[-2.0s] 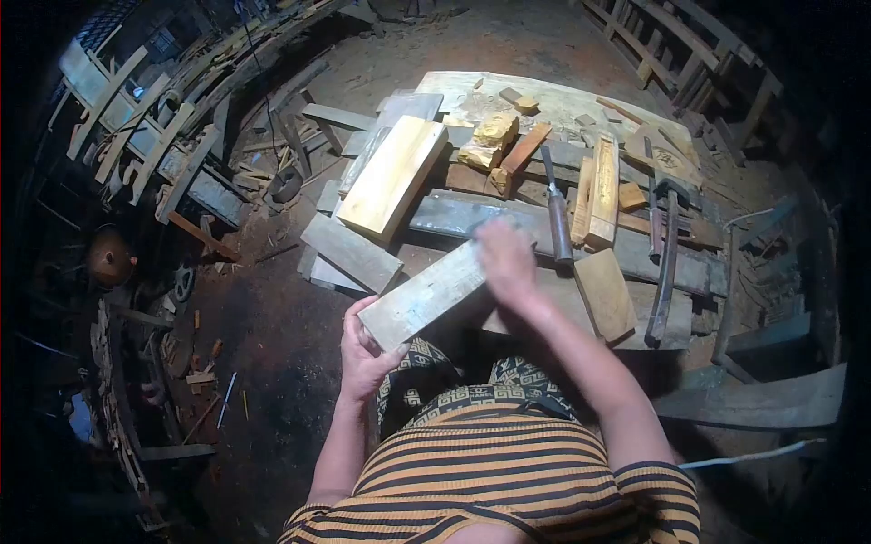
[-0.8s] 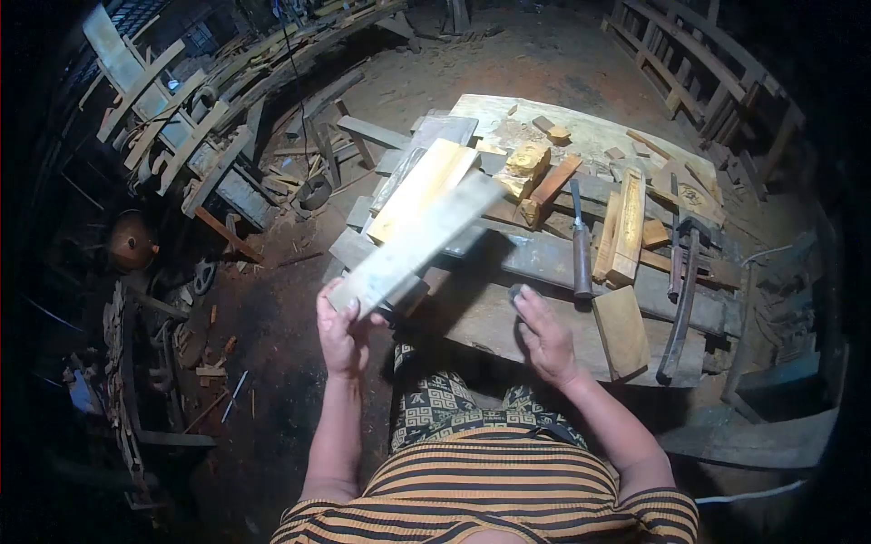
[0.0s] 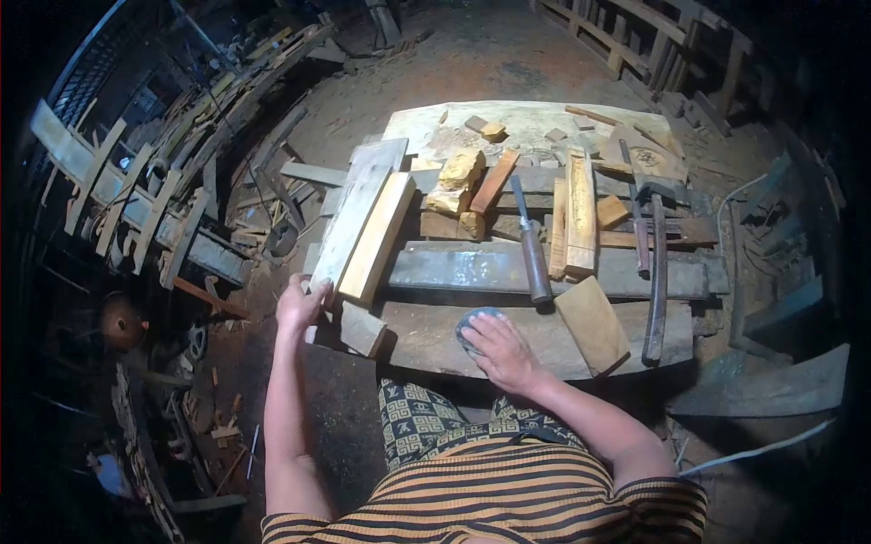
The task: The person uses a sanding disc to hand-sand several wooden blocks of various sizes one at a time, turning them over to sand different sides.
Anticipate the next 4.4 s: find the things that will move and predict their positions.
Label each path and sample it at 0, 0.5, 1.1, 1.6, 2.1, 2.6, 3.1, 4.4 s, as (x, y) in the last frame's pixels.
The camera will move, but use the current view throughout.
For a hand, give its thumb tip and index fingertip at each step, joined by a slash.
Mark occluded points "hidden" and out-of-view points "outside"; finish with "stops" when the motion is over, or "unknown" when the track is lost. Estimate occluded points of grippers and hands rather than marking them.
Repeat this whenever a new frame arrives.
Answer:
round grey sanding disc: (480, 332) (479, 332) (477, 331) (447, 343) (467, 260) (446, 283) (419, 329) (482, 271)
long rough yellow wood block: (581, 214) (581, 214) (537, 207) (434, 331) (427, 337) (428, 337) (428, 336) (441, 347)
left hand: (326, 282)/(302, 276) (576, 256)/(553, 211) (523, 229)/(521, 207) (388, 360)/(425, 352) (388, 365)/(421, 351) (387, 368)/(420, 355) stops
right hand: (475, 356)/(469, 332) (475, 357)/(467, 330) (475, 358)/(468, 337) (450, 373)/(433, 348) (457, 275)/(454, 255) (442, 300)/(432, 284) (419, 352)/(409, 344) (480, 289)/(471, 270)

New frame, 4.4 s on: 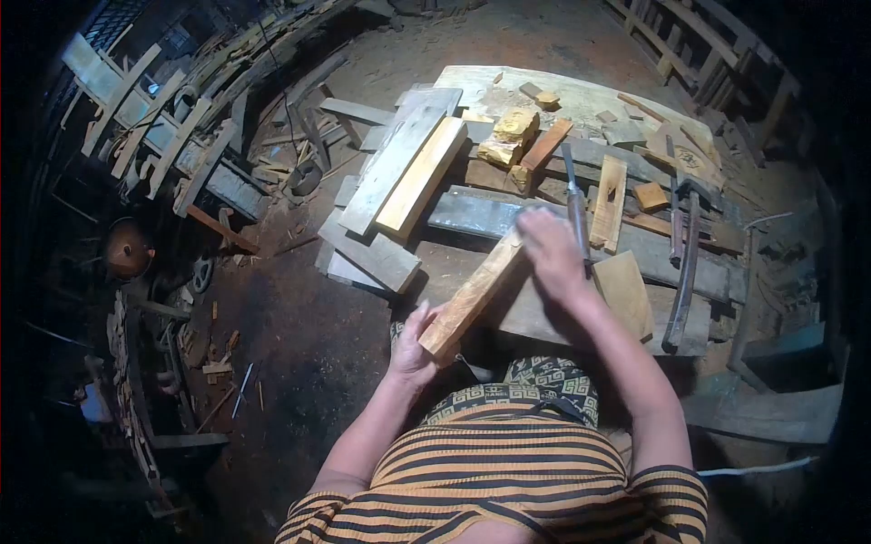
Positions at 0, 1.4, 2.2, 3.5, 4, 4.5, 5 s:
round grey sanding disc: (532, 222) (518, 207) (499, 225) (481, 211) (452, 243) (419, 318) (446, 300)
long rough yellow wood block: (476, 292) (469, 282) (466, 284) (442, 267) (442, 264) (456, 259) (473, 252)
left hand: (423, 301)/(452, 303) (419, 308)/(442, 305) (429, 320)/(457, 317) (410, 304)/(438, 292) (409, 302)/(432, 289) (399, 309)/(424, 300) (394, 294)/(429, 289)
right hand: (528, 239)/(521, 219) (518, 215)/(515, 195) (487, 247)/(482, 221) (478, 227)/(474, 209) (460, 273)/(447, 246) (429, 347)/(412, 335) (438, 323)/(425, 302)

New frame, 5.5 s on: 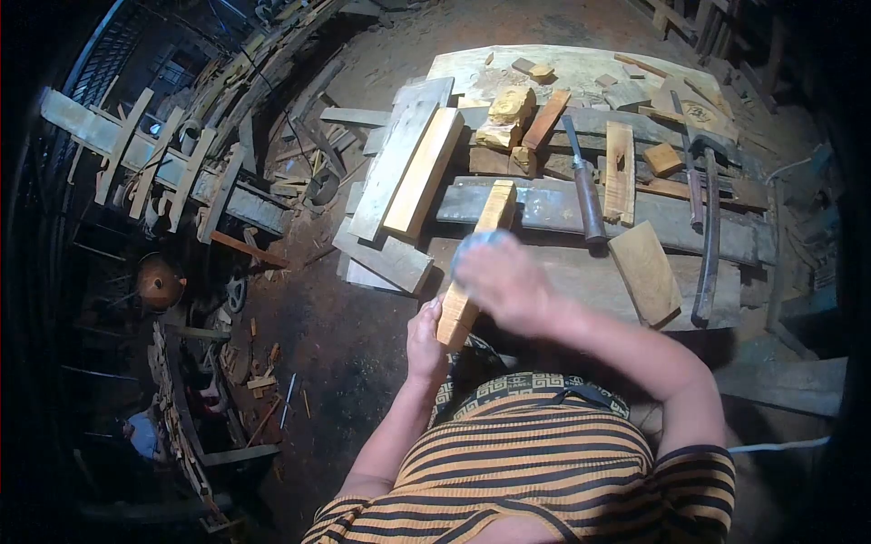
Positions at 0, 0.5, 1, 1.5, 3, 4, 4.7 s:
round grey sanding disc: (479, 257) (493, 217) (515, 192) (528, 232) hidden (470, 312) (507, 211)
long rough yellow wood block: (476, 262) (462, 265) (469, 269) (418, 217) (379, 169) stops
thin orange wood piece with a hollow: (619, 173) (619, 173) (619, 173) (619, 173) (626, 154) (498, 251) (482, 263)
left hand: (432, 304)/(455, 295) (428, 304)/(456, 300) (426, 309)/(453, 308) (360, 284)/(394, 260) (647, 207)/(629, 171) (457, 269)/(478, 266) (452, 267)/(474, 263)
right hand: (473, 291)/(466, 274) (497, 242)/(487, 220) (516, 206)/(506, 191) (534, 261)/(525, 236) (530, 308)/(524, 291) (481, 337)/(454, 321) (498, 227)/(492, 212)

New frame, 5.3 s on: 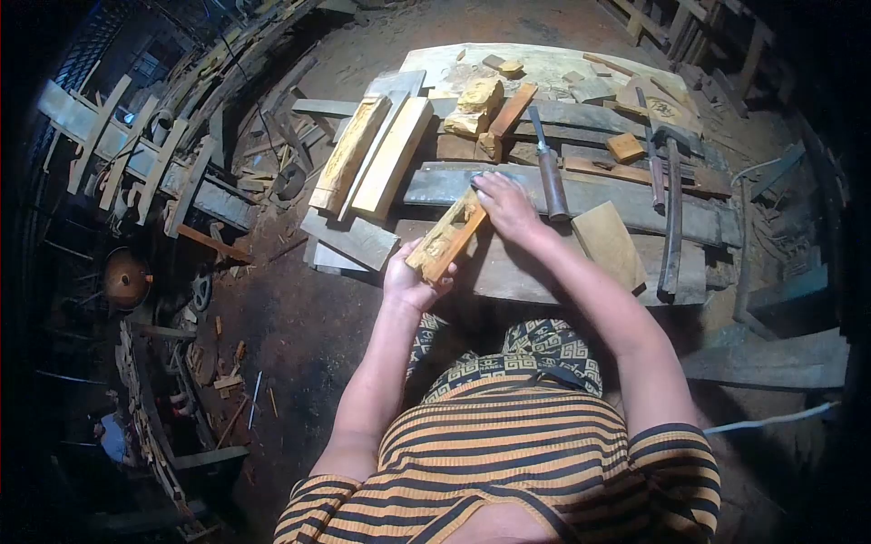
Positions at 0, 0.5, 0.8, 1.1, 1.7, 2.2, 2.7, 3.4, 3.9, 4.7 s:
round grey sanding disc: (486, 184) (486, 180) (442, 222) (458, 221) (569, 319) (569, 312) (452, 254) (449, 243) (448, 245) (502, 170)
thin orange wood piece with a hollow: (449, 234) (450, 232) (456, 226) (455, 228) (461, 225) (469, 228) (482, 219) (486, 216) (480, 212) (456, 222)
left hand: (417, 241)/(440, 233) (417, 236)/(441, 230) (417, 235)/(438, 228) (417, 230)/(442, 226) (427, 232)/(460, 228) (448, 249)/(456, 248) (426, 234)/(456, 232) (418, 230)/(455, 223) (407, 220)/(453, 219) (446, 265)/(443, 235)
right hand: (476, 200)/(471, 184) (476, 187)/(476, 173) (440, 245)/(425, 228) (456, 248)/(442, 225) (596, 303)/(574, 294) (596, 299)/(574, 293) (450, 282)/(439, 258) (453, 268)/(440, 248) (449, 273)/(435, 250) (501, 178)/(497, 167)

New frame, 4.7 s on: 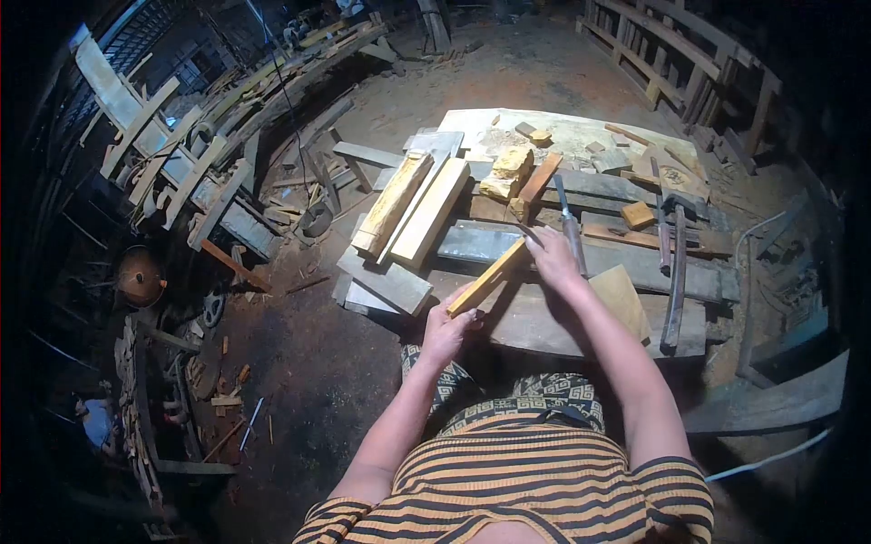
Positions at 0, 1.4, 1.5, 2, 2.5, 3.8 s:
round grey sanding disc: (529, 233) (475, 296) (511, 245) (522, 255) (521, 286) (518, 289)
thin orange wood piece with a hollow: (487, 276) (498, 275) (478, 292) (469, 258) (422, 204) (429, 208)
left hand: (476, 312)/(475, 286) (451, 298)/(463, 296) (454, 296)/(464, 296) (435, 271)/(449, 263) (419, 206)/(391, 195) (620, 385)/(641, 352)
right hand: (528, 240)/(525, 230) (484, 322)/(465, 298) (510, 267)/(501, 245) (522, 281)/(519, 254) (513, 308)/(510, 285) (510, 317)/(508, 288)

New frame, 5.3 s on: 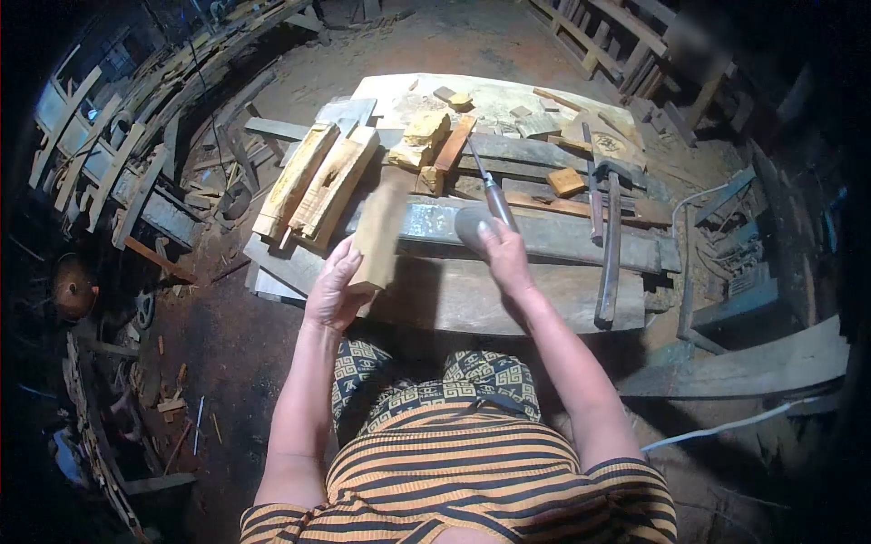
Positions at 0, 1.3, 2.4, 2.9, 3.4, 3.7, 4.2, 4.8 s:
round grey sanding disc: (476, 228) (414, 243) (398, 281) (387, 255) (389, 241) (399, 270) (407, 273) (379, 259)
short wide tan wood block: (381, 228) (411, 244) (416, 244) (415, 237) (415, 245) (414, 242) (416, 241) (419, 235)
left hand: (354, 246)/(370, 233) (380, 252)/(408, 237) (380, 257)/(415, 241) (396, 258)/(413, 240) (377, 253)/(405, 238) (380, 257)/(408, 239) (379, 258)/(411, 242) (378, 256)/(401, 238)
right hand: (480, 226)/(477, 217) (410, 265)/(395, 241) (407, 300)/(388, 277) (397, 278)/(377, 258) (397, 261)/(382, 244) (404, 288)/(387, 268) (411, 291)/(394, 268) (389, 274)/(373, 260)

